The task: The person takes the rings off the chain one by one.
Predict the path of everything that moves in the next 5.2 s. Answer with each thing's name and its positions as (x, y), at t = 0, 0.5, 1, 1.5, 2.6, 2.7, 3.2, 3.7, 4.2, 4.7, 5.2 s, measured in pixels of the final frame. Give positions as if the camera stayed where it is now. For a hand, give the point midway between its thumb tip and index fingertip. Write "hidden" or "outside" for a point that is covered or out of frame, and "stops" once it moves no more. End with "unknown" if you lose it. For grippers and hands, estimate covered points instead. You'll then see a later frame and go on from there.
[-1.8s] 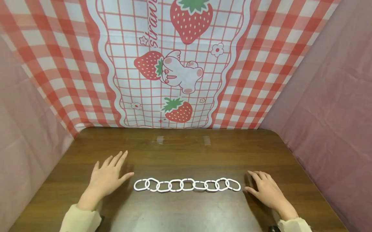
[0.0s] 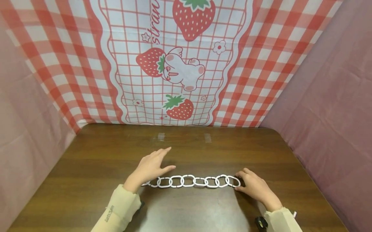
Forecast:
white plastic ring chain: (183, 182) (183, 182) (183, 182) (183, 182) (179, 182) (180, 181) (179, 181) (179, 181) (179, 181) (174, 180) (185, 182)
white plastic C-ring: (233, 182) (233, 182) (233, 182) (233, 182) (227, 181) (227, 182) (226, 186) (226, 188) (225, 180) (223, 174) (218, 169)
white plastic C-ring: (222, 181) (222, 181) (222, 181) (222, 181) (223, 182) (223, 183) (221, 186) (219, 187) (214, 180) (210, 175) (205, 168)
left hand: (176, 156) (191, 156) (208, 165) (220, 176) (220, 178) (220, 178) (219, 179) (216, 178) (214, 175) (211, 170) (206, 164)
right hand: (238, 183) (238, 184) (236, 184) (237, 185) (235, 183) (232, 181) (229, 187) (229, 189) (228, 181) (226, 175) (220, 169)

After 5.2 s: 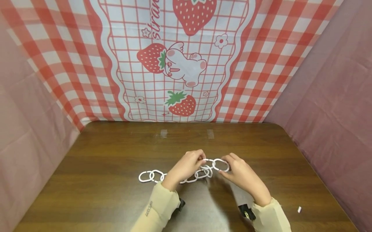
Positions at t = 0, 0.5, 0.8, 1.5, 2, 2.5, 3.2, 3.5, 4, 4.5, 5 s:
white plastic C-ring: (221, 165) (217, 163) (215, 162) (215, 162) (214, 162) (213, 161) (211, 160) (211, 159) (212, 158) stops
white plastic C-ring: (208, 164) (203, 161) (201, 162) (201, 162) (201, 162) (202, 161) (203, 163) (204, 162) (205, 163) stops
right hand: (223, 166) (218, 163) (217, 163) (216, 163) (216, 163) (216, 162) (214, 161) (214, 161) (215, 160) stops

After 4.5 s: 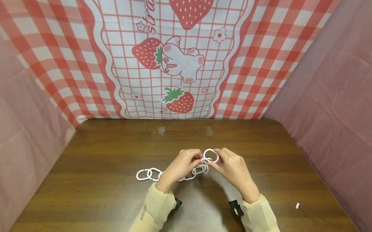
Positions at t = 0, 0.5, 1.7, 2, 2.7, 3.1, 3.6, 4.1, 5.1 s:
white plastic C-ring: (211, 156) (211, 155) (209, 156) (209, 157) (208, 154) (210, 153) (213, 151) (219, 150) (222, 161)
left hand: (207, 161) (208, 161) (205, 159) (205, 160) (203, 156) stops
right hand: (214, 157) (214, 157) (212, 156) (211, 157) (211, 155) (213, 154) (217, 152) (223, 152) (226, 162)

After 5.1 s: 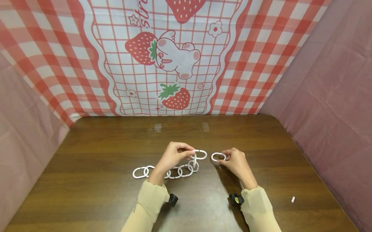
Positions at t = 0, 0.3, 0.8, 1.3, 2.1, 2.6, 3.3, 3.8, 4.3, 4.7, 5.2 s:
white plastic C-ring: (199, 155) (199, 154) (199, 155) (199, 155) (198, 152) (201, 151) (204, 150) (205, 149) (208, 146) (210, 144) (212, 144)
left hand: (199, 151) (199, 151) (199, 151) (198, 151) (197, 149) (199, 149) (201, 153) (204, 157) (205, 159) (201, 155) (197, 147)
right hand: (223, 158) (222, 160) (223, 160) (219, 153) (207, 153) (211, 152) (214, 151) (215, 150) (218, 147) (220, 145) (221, 145)

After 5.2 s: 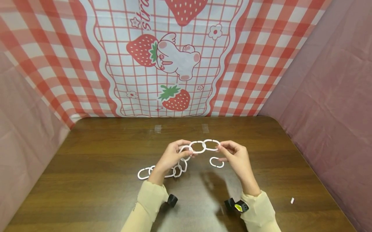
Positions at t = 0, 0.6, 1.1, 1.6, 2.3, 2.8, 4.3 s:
white plastic C-ring: (212, 145) (212, 146) (210, 148) (208, 150) (207, 152) (207, 153) (211, 152)

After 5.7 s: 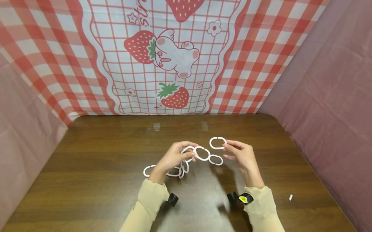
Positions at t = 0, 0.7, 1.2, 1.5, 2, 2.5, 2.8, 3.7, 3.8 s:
white plastic ring chain: (183, 166) (182, 165) (181, 164) (179, 163) (175, 162) stops
white plastic C-ring: (218, 143) (222, 147) (214, 147) (213, 149) (212, 150) (212, 150) (212, 151) hidden hidden
left hand: (200, 150) (199, 150) (197, 148) (194, 146) (190, 146) (187, 144) stops
right hand: (228, 143) (230, 147) (221, 147) (221, 150) (222, 150) (222, 149) (218, 144) (195, 149) (196, 148)

